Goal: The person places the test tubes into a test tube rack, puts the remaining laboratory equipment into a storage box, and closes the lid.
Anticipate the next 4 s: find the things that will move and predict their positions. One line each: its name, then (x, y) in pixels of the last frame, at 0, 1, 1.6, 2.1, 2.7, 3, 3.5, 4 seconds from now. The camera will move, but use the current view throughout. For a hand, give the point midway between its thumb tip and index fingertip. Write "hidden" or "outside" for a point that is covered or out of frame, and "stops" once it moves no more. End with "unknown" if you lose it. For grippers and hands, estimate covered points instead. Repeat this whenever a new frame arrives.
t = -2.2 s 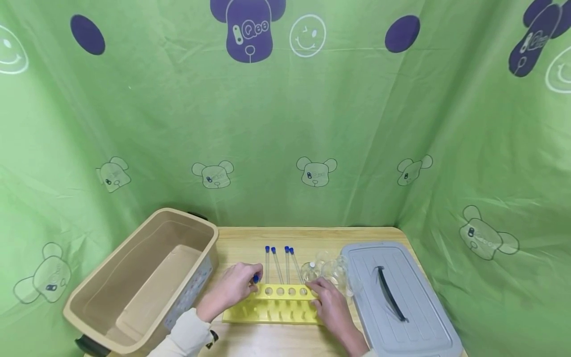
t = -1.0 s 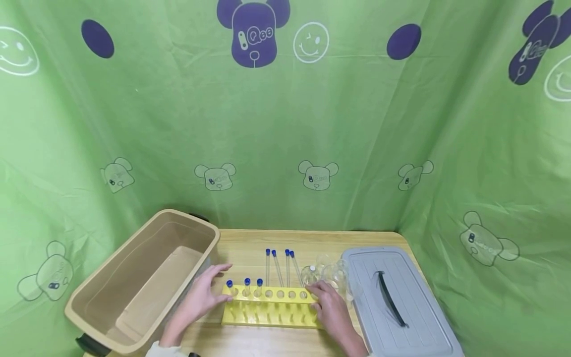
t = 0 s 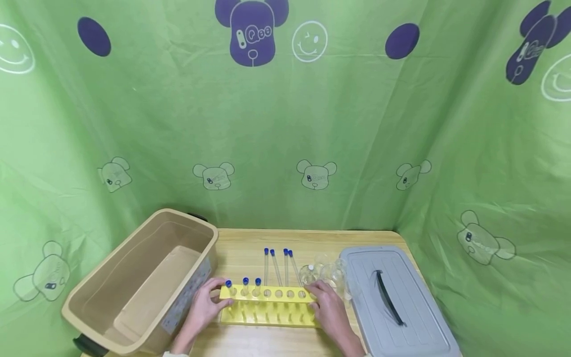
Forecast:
yellow test tube rack: (269, 305) (257, 308) stops
blue-capped test tube: (266, 267) (266, 267) (266, 267) (266, 267) (264, 271) (264, 269) (267, 259) (275, 250)
left hand: (246, 291) (234, 292) stops
right hand: (321, 292) (311, 294) (292, 266) (284, 258) (278, 257) (279, 258) (278, 243) (285, 230)

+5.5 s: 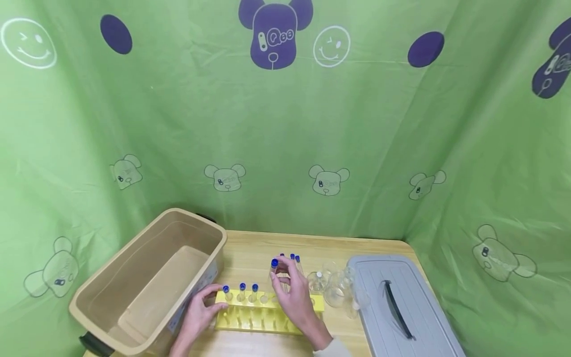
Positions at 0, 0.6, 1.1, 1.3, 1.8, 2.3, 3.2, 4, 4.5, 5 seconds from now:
blue-capped test tube: (275, 277) (268, 287) (264, 295) stops
right hand: (287, 265) (279, 277) (278, 286) (277, 287) (277, 288) (278, 287) (296, 262) (296, 249) (296, 254) (296, 261)

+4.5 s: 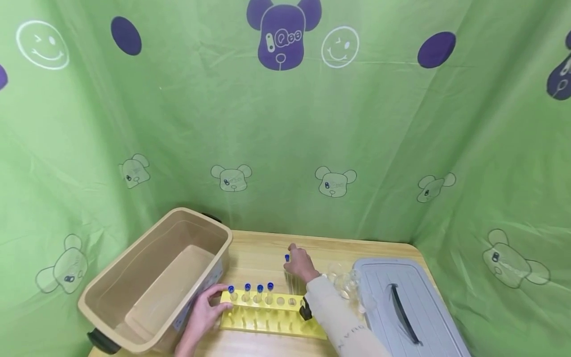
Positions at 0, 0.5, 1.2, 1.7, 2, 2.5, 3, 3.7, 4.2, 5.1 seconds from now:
blue-capped test tube: (289, 276) (289, 276) (287, 275) (289, 270) (296, 266) (309, 262) (312, 263) (312, 261) (296, 272) (288, 289)
right hand: (301, 256) (301, 262) (300, 263) (303, 257) (308, 250) (318, 245) (322, 248) (322, 248) (308, 262) (300, 283)

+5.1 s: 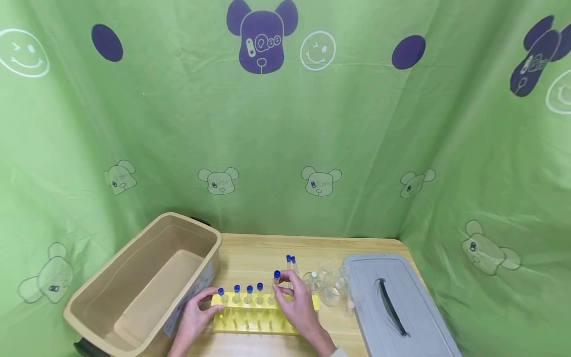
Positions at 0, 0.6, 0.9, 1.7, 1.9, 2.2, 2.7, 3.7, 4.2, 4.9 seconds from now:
blue-capped test tube: (275, 286) (273, 296) (272, 298) stops
right hand: (288, 281) (286, 291) (287, 293) (286, 296) (286, 295) (285, 294) (296, 272) (298, 260) (298, 268) (301, 264)

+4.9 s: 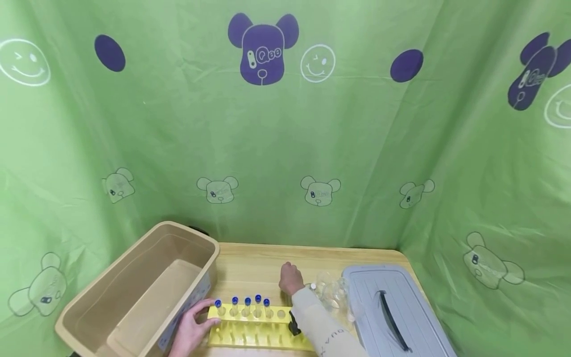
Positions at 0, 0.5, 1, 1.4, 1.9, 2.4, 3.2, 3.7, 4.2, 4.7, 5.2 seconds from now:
blue-capped test tube: (287, 285) (287, 280) (291, 273) (294, 270) (294, 277) (294, 282) (288, 295) (284, 303) (284, 305) stops
right hand: (300, 274) (299, 270) (303, 255) (304, 256) (307, 266) (306, 275) (301, 291) (299, 299) (298, 302) (298, 304) (297, 306)

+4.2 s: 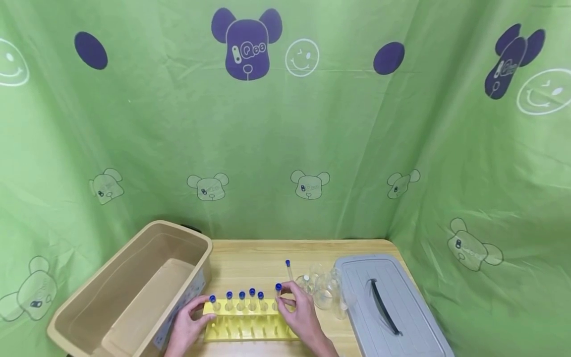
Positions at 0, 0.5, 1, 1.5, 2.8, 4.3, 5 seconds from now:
right hand: (291, 293) (291, 296) (291, 298) (291, 295) (295, 247) (302, 268) (301, 251)

